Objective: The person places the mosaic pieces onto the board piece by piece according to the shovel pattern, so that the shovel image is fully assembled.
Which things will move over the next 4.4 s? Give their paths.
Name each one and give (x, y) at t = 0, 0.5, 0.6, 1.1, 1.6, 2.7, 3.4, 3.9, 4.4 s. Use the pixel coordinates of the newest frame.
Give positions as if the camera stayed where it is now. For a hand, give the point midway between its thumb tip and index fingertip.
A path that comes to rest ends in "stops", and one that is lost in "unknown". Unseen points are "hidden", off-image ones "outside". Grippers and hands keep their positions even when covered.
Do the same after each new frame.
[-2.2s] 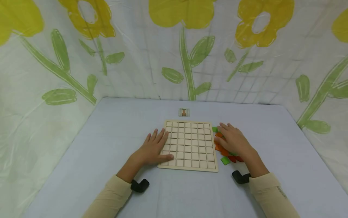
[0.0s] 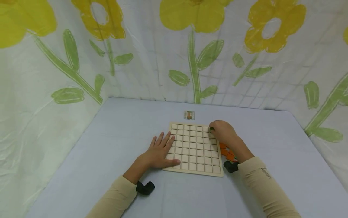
green square tile: (212, 129) (208, 128) (207, 128) (202, 127) (198, 126) (190, 127) (186, 127) stops
right hand: (209, 131) (205, 131) (204, 131) (199, 130) (195, 129) (188, 131) (184, 130) stops

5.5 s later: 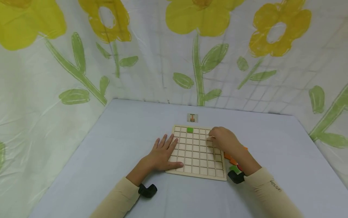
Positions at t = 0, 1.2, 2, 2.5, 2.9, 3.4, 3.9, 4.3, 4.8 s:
green square tile: hidden (233, 140) (233, 139) (232, 139) (232, 139) (231, 138) (227, 137) (223, 135) (219, 134)
right hand: (208, 139) (230, 142) (229, 140) (228, 141) (227, 141) (226, 140) (222, 138) (218, 137) (214, 135)

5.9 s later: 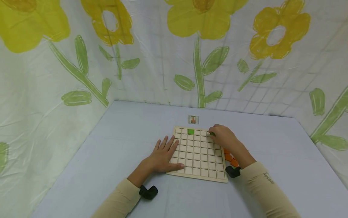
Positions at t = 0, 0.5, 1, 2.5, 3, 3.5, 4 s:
green square tile: (212, 134) (209, 133) (206, 132) (197, 131) stops
right hand: (208, 135) (204, 134) (202, 134) (194, 134) (193, 134) (194, 133) (209, 136)

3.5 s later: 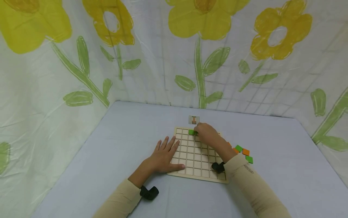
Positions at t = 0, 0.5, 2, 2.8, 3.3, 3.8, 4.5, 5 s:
green square tile: (238, 148) hidden (240, 148) (237, 144) (232, 142) (229, 140) (225, 138) (222, 138)
right hand: (194, 133) (209, 137) (237, 150) (235, 146) (230, 144) (226, 141) (224, 139) (220, 139)

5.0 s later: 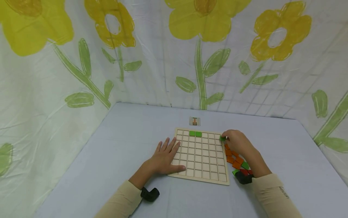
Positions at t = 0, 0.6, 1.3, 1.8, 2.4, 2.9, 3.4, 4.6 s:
green square tile: (223, 139) (219, 137) (212, 136) (209, 136) (206, 136) stops
right hand: (221, 140) (217, 137) (211, 136) (208, 135) (205, 136) (204, 136) (208, 147) (233, 156)

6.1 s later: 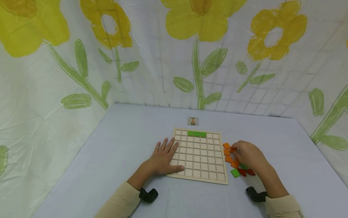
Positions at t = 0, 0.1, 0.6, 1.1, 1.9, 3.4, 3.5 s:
orange square tile: (233, 150) (232, 149) (228, 147) (224, 145) (218, 142) (204, 139) (203, 139)
right hand: (231, 152) (230, 152) (226, 150) (222, 147) (215, 144) (201, 141) (200, 141)

